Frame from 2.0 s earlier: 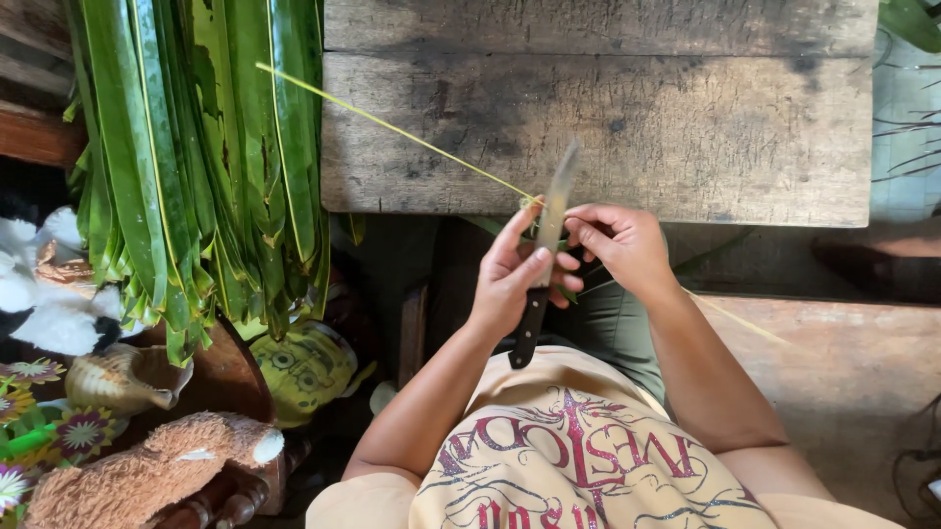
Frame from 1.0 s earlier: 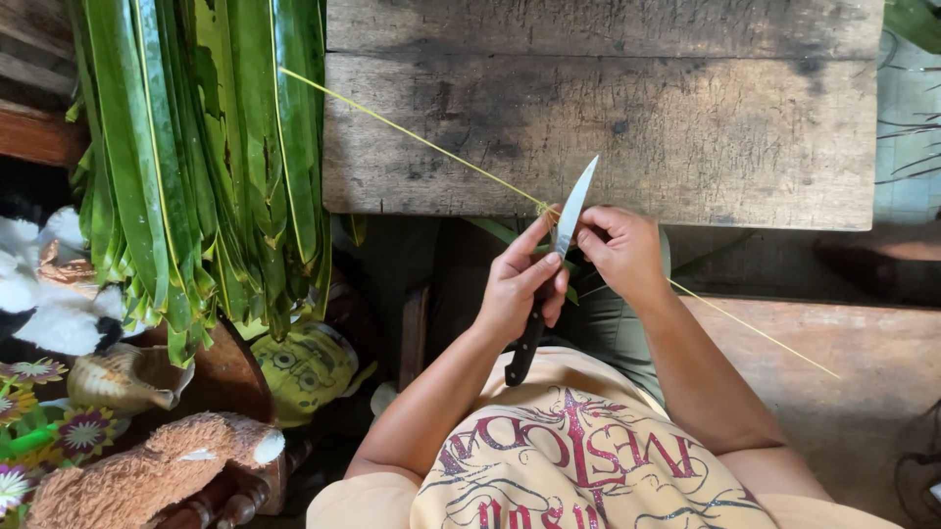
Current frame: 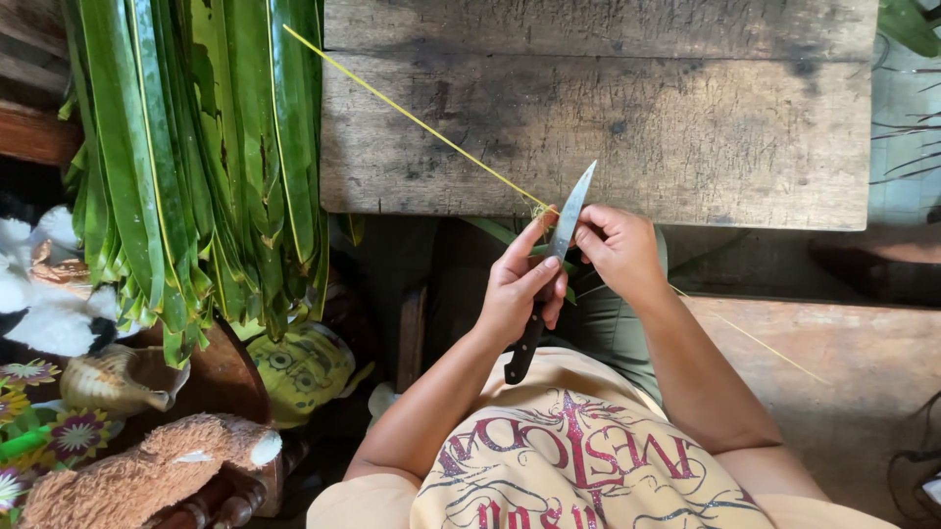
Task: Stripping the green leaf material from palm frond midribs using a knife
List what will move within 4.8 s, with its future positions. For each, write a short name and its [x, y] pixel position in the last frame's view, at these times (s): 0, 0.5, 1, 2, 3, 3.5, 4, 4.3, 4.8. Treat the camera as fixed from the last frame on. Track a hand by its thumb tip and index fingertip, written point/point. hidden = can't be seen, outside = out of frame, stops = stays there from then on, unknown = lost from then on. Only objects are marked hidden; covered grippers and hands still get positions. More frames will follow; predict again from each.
black-handled kitchen knife: [554, 264] [551, 265] [534, 253] [526, 253] [531, 256] [514, 248] [530, 252] [514, 241] [555, 263]
thin yellow-green palm midrib: [556, 212] [558, 221] [562, 224] [566, 223] [532, 213] [521, 209] [535, 210] [553, 220] [537, 205]
left hand: [556, 261]/[548, 208] [552, 261]/[546, 211] [533, 249]/[523, 208] [525, 244]/[515, 205] [533, 250]/[522, 207] [516, 241]/[502, 199] [533, 242]/[522, 199] [514, 231]/[504, 199] [560, 255]/[547, 203]
right hand: [575, 227]/[567, 227] [572, 231]/[565, 229] [573, 232]/[563, 226] [567, 227]/[562, 223] [562, 233]/[559, 227] [555, 228]/[554, 224] [563, 229]/[562, 223] [562, 226]/[559, 224] [571, 224]/[570, 218]

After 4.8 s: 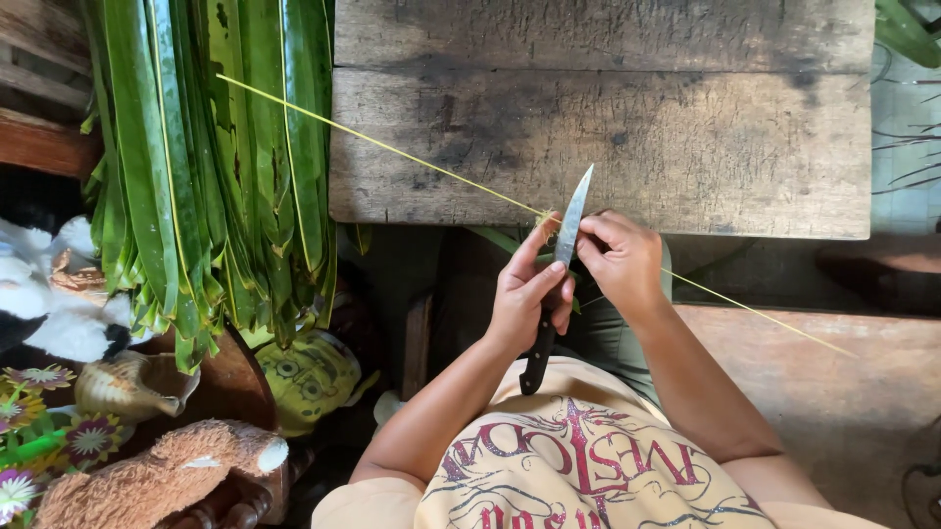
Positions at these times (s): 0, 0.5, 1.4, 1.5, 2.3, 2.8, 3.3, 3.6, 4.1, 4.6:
black-handled kitchen knife: [559, 273] [557, 272] [535, 262] [503, 246] [549, 273] [538, 267] [506, 252] [553, 276] [542, 271] [549, 276]
thin yellow-green palm midrib: [541, 216] [546, 220] [548, 226] [561, 227] [528, 210] [527, 216] [530, 212] [505, 198] [514, 206] [520, 217]
left hand: [564, 266]/[551, 215] [560, 265]/[549, 215] [532, 252]/[519, 214] [504, 234]/[482, 192] [550, 265]/[541, 219] [539, 259]/[532, 215] [509, 244]/[490, 200] [558, 270]/[547, 218] [543, 261]/[534, 216] [551, 267]/[544, 223]

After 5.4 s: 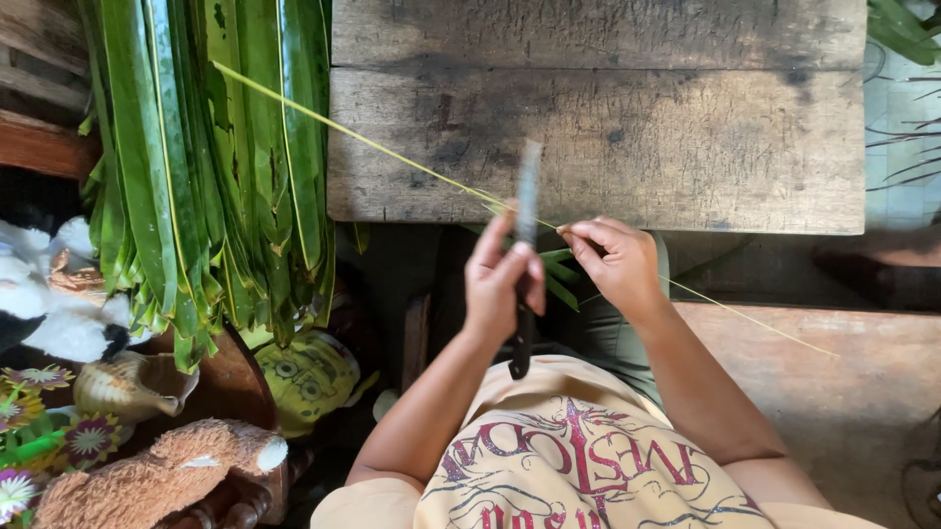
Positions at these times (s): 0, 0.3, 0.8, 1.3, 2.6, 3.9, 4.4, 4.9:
black-handled kitchen knife: [525, 257] [530, 263] [522, 262] [527, 258] [517, 257] [572, 258] [568, 259] [544, 255]
thin yellow-green palm midrib: [525, 216] [551, 224] [549, 224] [549, 227] [585, 221] [589, 216] [584, 217] [565, 209]
left hand: [526, 246]/[510, 203] [531, 252]/[521, 214] [521, 248]/[508, 213] [528, 246]/[513, 210] [515, 244]/[487, 209] [556, 244]/[547, 245] [574, 259]/[578, 255] [546, 247]/[553, 224]
right hand: [569, 234]/[561, 231] [573, 234]/[566, 230] [576, 235]/[569, 231] [560, 236]/[558, 222] [580, 220]/[574, 213] [577, 217]/[578, 225] [574, 220]/[577, 230] [576, 220]/[568, 219]

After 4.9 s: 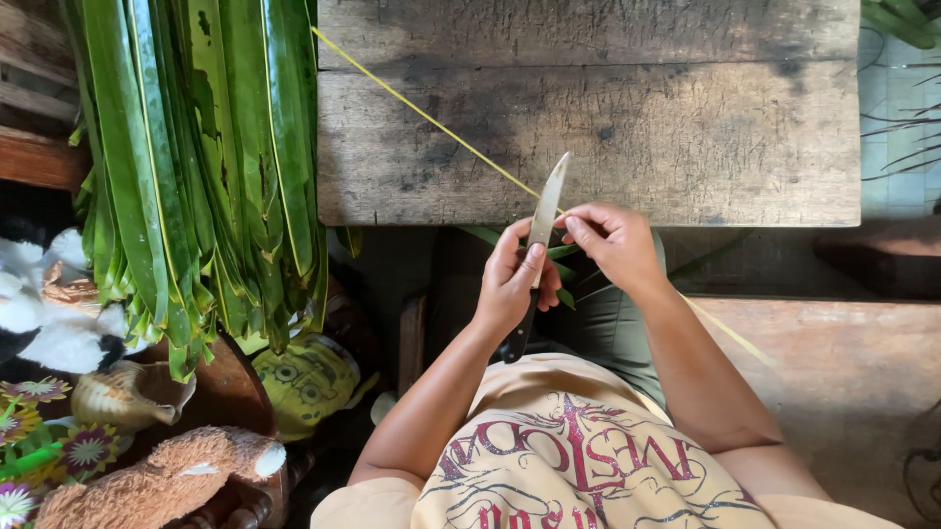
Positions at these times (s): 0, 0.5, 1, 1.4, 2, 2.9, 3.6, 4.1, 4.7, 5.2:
black-handled kitchen knife: [535, 254] [515, 247] [580, 284] [566, 263] [573, 226] [544, 248] [538, 249] [546, 257] stops
thin yellow-green palm midrib: [556, 207] [547, 211] [693, 153] [661, 151] [414, 106] [428, 104] [448, 117] [449, 101] stops
left hand: [537, 247]/[544, 223] [516, 235]/[501, 190] [576, 296]/[593, 263] [565, 268]/[571, 220] [579, 223]/[581, 173] [550, 238]/[550, 194] [543, 235]/[538, 193] [553, 242]/[547, 201] stops
right hand: [568, 219]/[560, 217] [562, 224]/[554, 226] [708, 129]/[696, 126] [699, 142]/[688, 139] [616, 208]/[602, 216] [569, 224]/[564, 219] [573, 227]/[564, 220] stops

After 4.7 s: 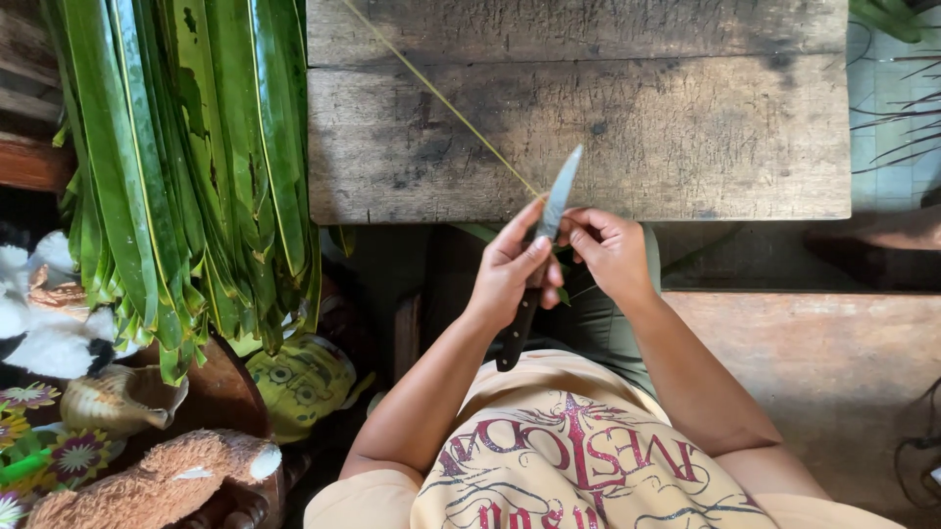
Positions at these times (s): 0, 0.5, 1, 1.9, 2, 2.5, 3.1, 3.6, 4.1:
black-handled kitchen knife: [541, 254] [539, 256] [536, 258] [529, 250] [521, 245] [517, 241] [539, 255] [528, 247] [538, 256]
thin yellow-green palm midrib: [444, 101] [444, 103] [448, 124] [448, 133] [447, 137] [440, 133] [462, 129] [458, 139] [479, 137]
left hand: [546, 242]/[539, 198] [549, 240]/[542, 193] [544, 241]/[541, 199] [533, 234]/[524, 194] [527, 229]/[518, 186] [522, 225]/[511, 183] [547, 238]/[538, 193] [533, 231]/[525, 187] [544, 241]/[531, 191]

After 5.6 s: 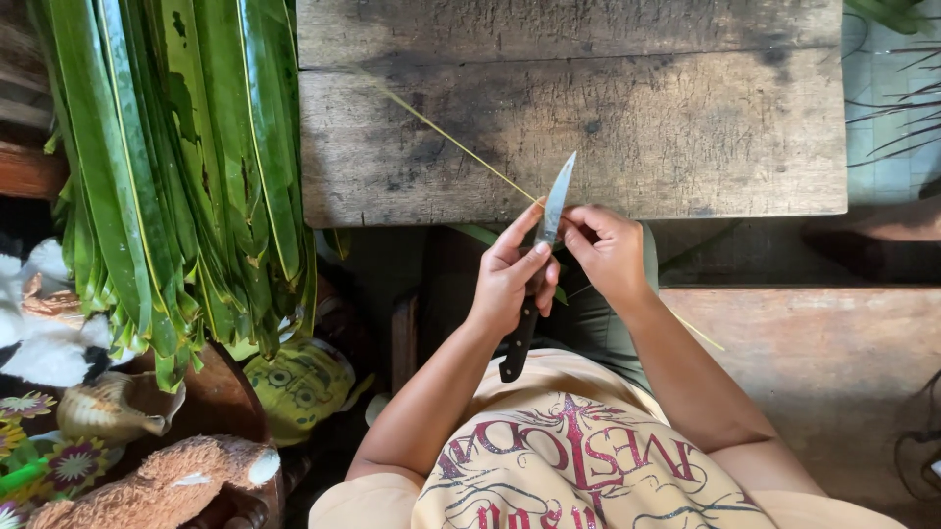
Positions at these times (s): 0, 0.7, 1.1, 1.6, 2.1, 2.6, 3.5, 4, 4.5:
black-handled kitchen knife: [540, 262] [521, 249] [543, 264] [533, 257] [523, 248] [540, 263] [541, 264] [539, 264] [533, 259]
thin yellow-green palm midrib: [497, 173] [531, 205] [538, 205] [535, 207] stops
left hand: [548, 246]/[539, 202] [524, 233]/[510, 190] [548, 251]/[533, 199] [538, 242]/[529, 196] [528, 233]/[518, 191] [548, 247]/[540, 201] [546, 250]/[536, 201] [546, 250]/[537, 203] [540, 246]/[532, 203]

